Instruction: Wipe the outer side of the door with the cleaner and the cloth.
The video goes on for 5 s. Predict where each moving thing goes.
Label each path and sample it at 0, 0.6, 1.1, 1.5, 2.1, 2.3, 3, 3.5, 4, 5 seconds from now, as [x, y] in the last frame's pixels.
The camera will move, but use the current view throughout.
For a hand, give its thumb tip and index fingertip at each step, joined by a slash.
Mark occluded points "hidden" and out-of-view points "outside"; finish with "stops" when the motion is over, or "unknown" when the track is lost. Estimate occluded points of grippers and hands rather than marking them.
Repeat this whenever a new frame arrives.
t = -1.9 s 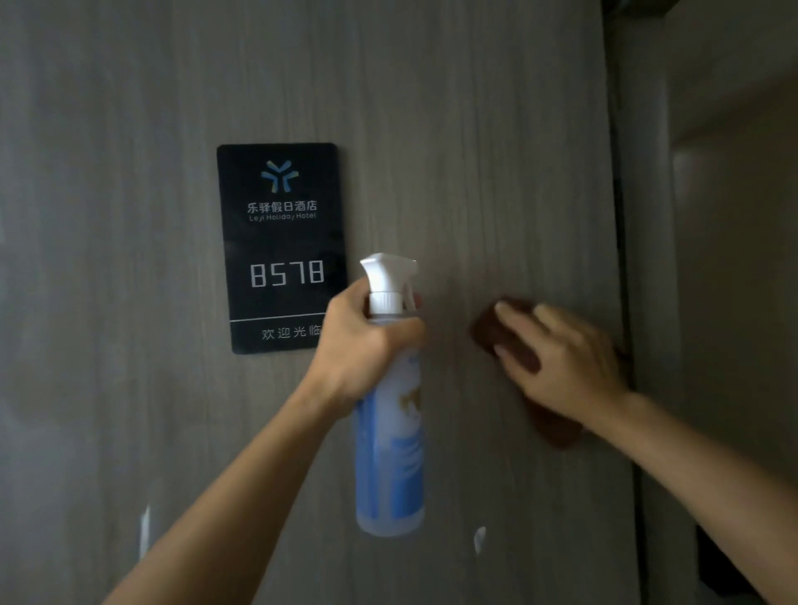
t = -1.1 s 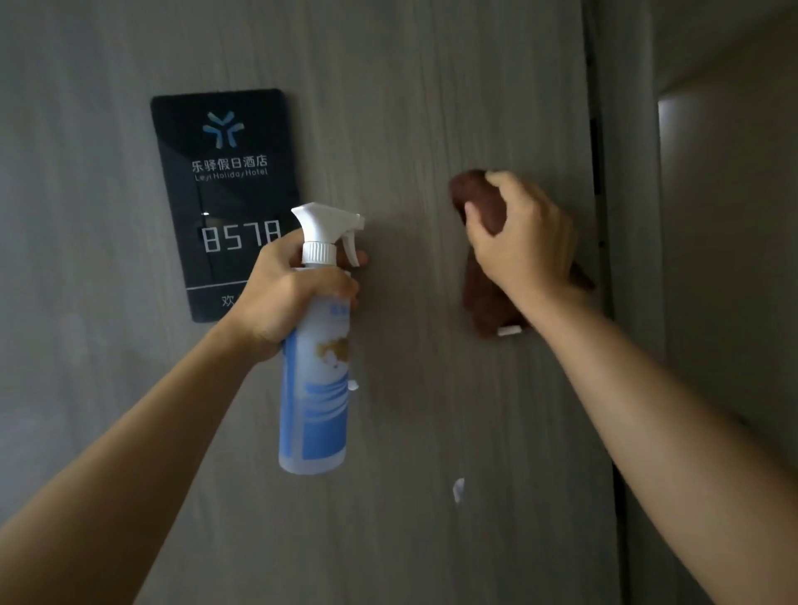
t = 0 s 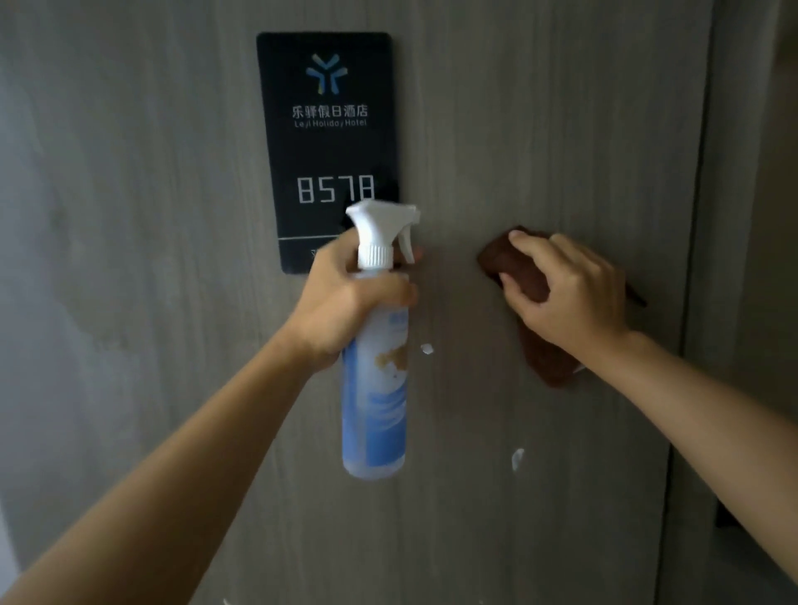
blue and white spray bottle: [377, 347] [452, 493] [442, 495] [384, 481] [362, 465] [363, 464] [367, 463] [373, 460] [441, 511] [478, 576]
brown cloth: [539, 299] [516, 291] [506, 316] [496, 319] [470, 366] [485, 377] [483, 398] [536, 396] [569, 387] [560, 481]
left hand: [408, 297]/[402, 267] [467, 438]/[450, 400] [458, 438]/[442, 392] [401, 424]/[391, 382] [387, 416]/[370, 377] [385, 419]/[372, 378] [390, 412]/[381, 377] [393, 414]/[378, 377] [466, 471]/[453, 416] [489, 537]/[477, 470]
right hand: [510, 267]/[522, 232] [480, 264]/[489, 229] [471, 290]/[481, 253] [466, 282]/[479, 250] [426, 351]/[429, 310] [440, 364]/[437, 322] [438, 393]/[427, 350] [488, 397]/[470, 357] [530, 364]/[529, 327] [527, 462]/[532, 423]

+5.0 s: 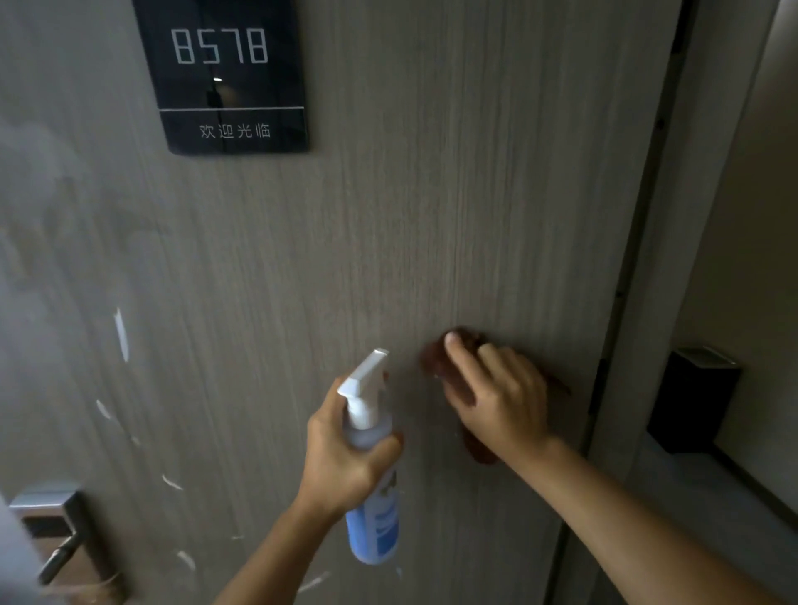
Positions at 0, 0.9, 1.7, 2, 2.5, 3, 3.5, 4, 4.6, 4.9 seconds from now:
blue and white spray bottle: [370, 464] [342, 426] [343, 429] [341, 429] [266, 444] [130, 476] [34, 466] outside outside outside
brown cloth: [476, 389] [480, 353] [477, 332] [483, 420] [404, 399] [265, 335] [216, 330] [201, 338] [146, 373] [146, 346]
left hand: [391, 432]/[384, 372] [356, 395]/[350, 347] [363, 390]/[354, 350] [362, 387]/[352, 348] [277, 393]/[253, 357] [149, 419]/[113, 386] [87, 418]/[52, 374] [45, 459]/[38, 413] outside outside
right hand: [449, 371]/[457, 333] [458, 329]/[469, 295] [448, 308]/[458, 271] [447, 424]/[434, 381] [371, 402]/[356, 358] [230, 321]/[222, 279] [188, 307]/[190, 266] [162, 312]/[183, 268] [127, 361]/[115, 319] [130, 313]/[137, 281]

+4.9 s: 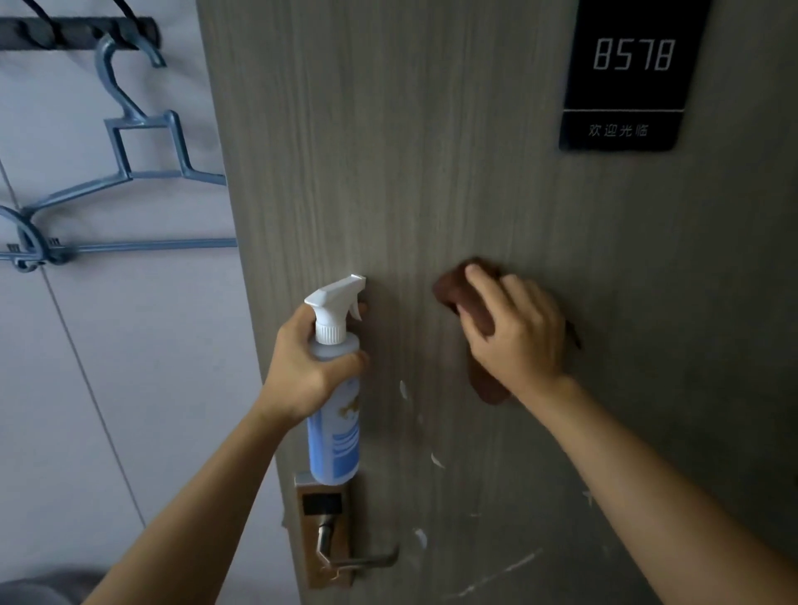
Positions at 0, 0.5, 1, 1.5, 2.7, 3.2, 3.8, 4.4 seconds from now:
blue and white spray bottle: [333, 384] [342, 384] [343, 383] [343, 385] [343, 411] [344, 409] [360, 410] [393, 457]
brown cloth: [489, 327] [501, 283] [496, 288] [462, 359] [477, 371] [489, 353] [505, 376] [498, 381]
left hand: [361, 356]/[357, 313] [367, 357]/[347, 317] [369, 355]/[350, 318] [365, 358]/[344, 321] [368, 386]/[352, 340] [369, 383]/[350, 337] [379, 381]/[358, 348] [408, 428]/[393, 391]
right hand: [470, 296]/[478, 266] [489, 246]/[504, 214] [479, 257]/[492, 226] [427, 347]/[422, 313] [441, 353]/[451, 321] [462, 329]/[480, 304] [480, 360]/[495, 326] [478, 365]/[496, 328]

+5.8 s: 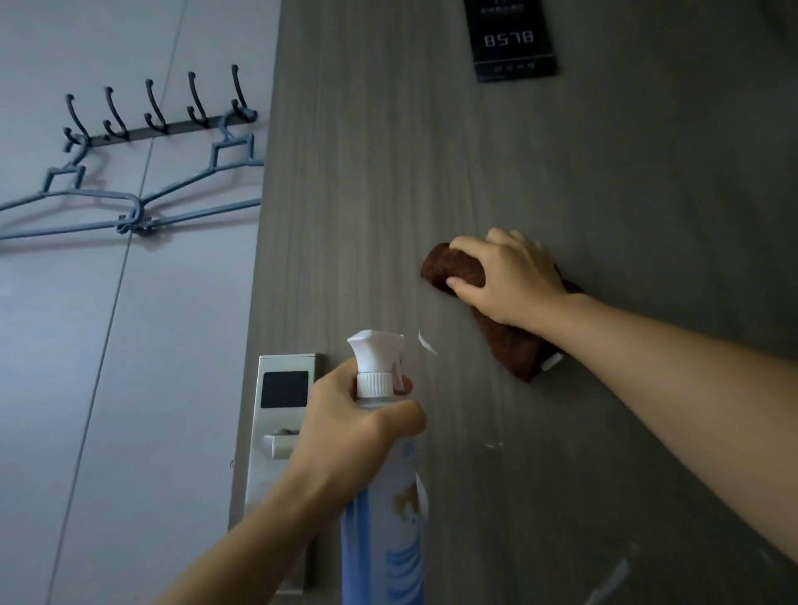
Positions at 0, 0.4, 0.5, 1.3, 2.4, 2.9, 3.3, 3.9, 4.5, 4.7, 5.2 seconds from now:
blue and white spray bottle: [383, 499] [368, 488] [358, 492] [319, 505] [320, 522] [320, 521] [320, 516] outside outside outside outside
brown cloth: [501, 307] [509, 316] [508, 318] [481, 354] [477, 412] [487, 406] [512, 396] [569, 416] [578, 439] [571, 449] [557, 463]
left hand: [417, 424]/[404, 402] [408, 411]/[396, 398] [402, 412]/[391, 394] [358, 448]/[369, 411] [354, 441]/[361, 398] [353, 436]/[363, 405] [358, 435]/[367, 405] [465, 518]/[452, 480] [502, 554]/[484, 521] [456, 587]/[441, 544] outside/[391, 582]
right hand: [448, 278]/[453, 244] [454, 286]/[457, 254] [459, 290]/[459, 253] [425, 339]/[421, 308] [431, 396]/[428, 353] [440, 381]/[439, 350] [462, 365]/[469, 337] [524, 356]/[533, 332] [524, 386]/[531, 352] [522, 398]/[532, 366] [510, 414]/[520, 381]

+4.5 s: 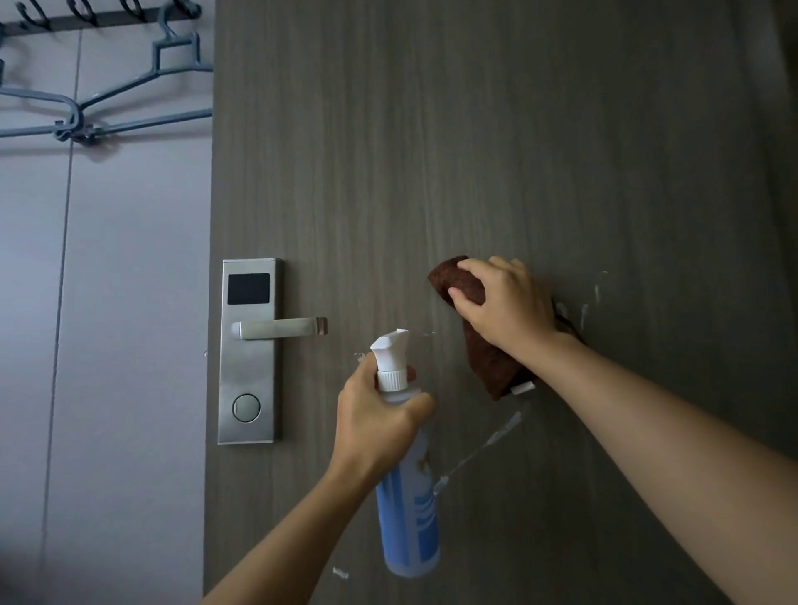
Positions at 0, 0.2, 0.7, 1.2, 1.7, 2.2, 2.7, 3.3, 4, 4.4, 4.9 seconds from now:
blue and white spray bottle: [404, 455] [365, 476] [313, 506] [304, 391] [294, 388] [297, 395] [406, 398] [561, 385] [565, 391] [500, 367] [504, 367]
brown cloth: [493, 327] [487, 334] [475, 345] [472, 357] [453, 347] [450, 354] [514, 317] [676, 270] [673, 271] [656, 286] [640, 289]
left hand: [423, 400]/[411, 379] [386, 419]/[378, 395] [345, 446]/[338, 420] [336, 332]/[334, 312] [331, 330]/[328, 318] [333, 339]/[325, 321] [433, 344]/[423, 325] [585, 345]/[572, 318] [596, 346]/[573, 318] [529, 325]/[515, 300] [535, 325]/[517, 298]
right hand: [454, 286]/[463, 259] [452, 296]/[462, 271] [441, 309]/[452, 283] [428, 333]/[435, 301] [415, 327]/[419, 296] [412, 338]/[412, 304] [478, 287]/[478, 253] [654, 231]/[662, 207] [652, 235]/[669, 207] [630, 253]/[643, 223] [612, 255]/[620, 229]

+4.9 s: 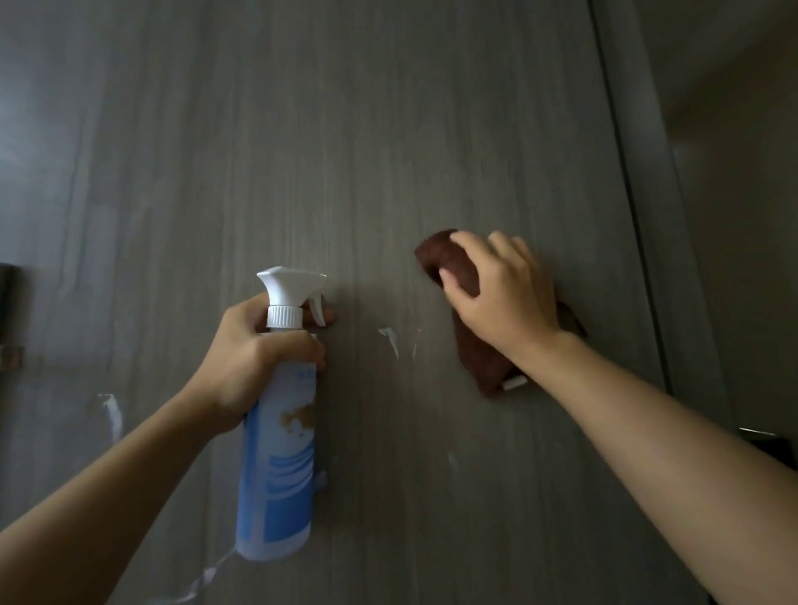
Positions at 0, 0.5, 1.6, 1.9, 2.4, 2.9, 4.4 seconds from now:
blue and white spray bottle: [279, 414] [280, 417] [281, 417] [277, 419] [285, 417] [284, 417] [341, 480]
brown cloth: [484, 311] [461, 322] [441, 394] [461, 359] [454, 395] [571, 268] [621, 452]
left hand: [316, 357]/[326, 320] [316, 360]/[325, 322] [317, 356]/[325, 322] [318, 360]/[327, 323] [327, 355]/[328, 321] [325, 360]/[331, 320] [381, 420]/[384, 380]
right hand: [449, 269]/[462, 239] [424, 281]/[436, 250] [397, 386]/[384, 349] [420, 323]/[424, 287] [412, 375]/[410, 337] [547, 220]/[566, 199] [592, 399]/[608, 365]

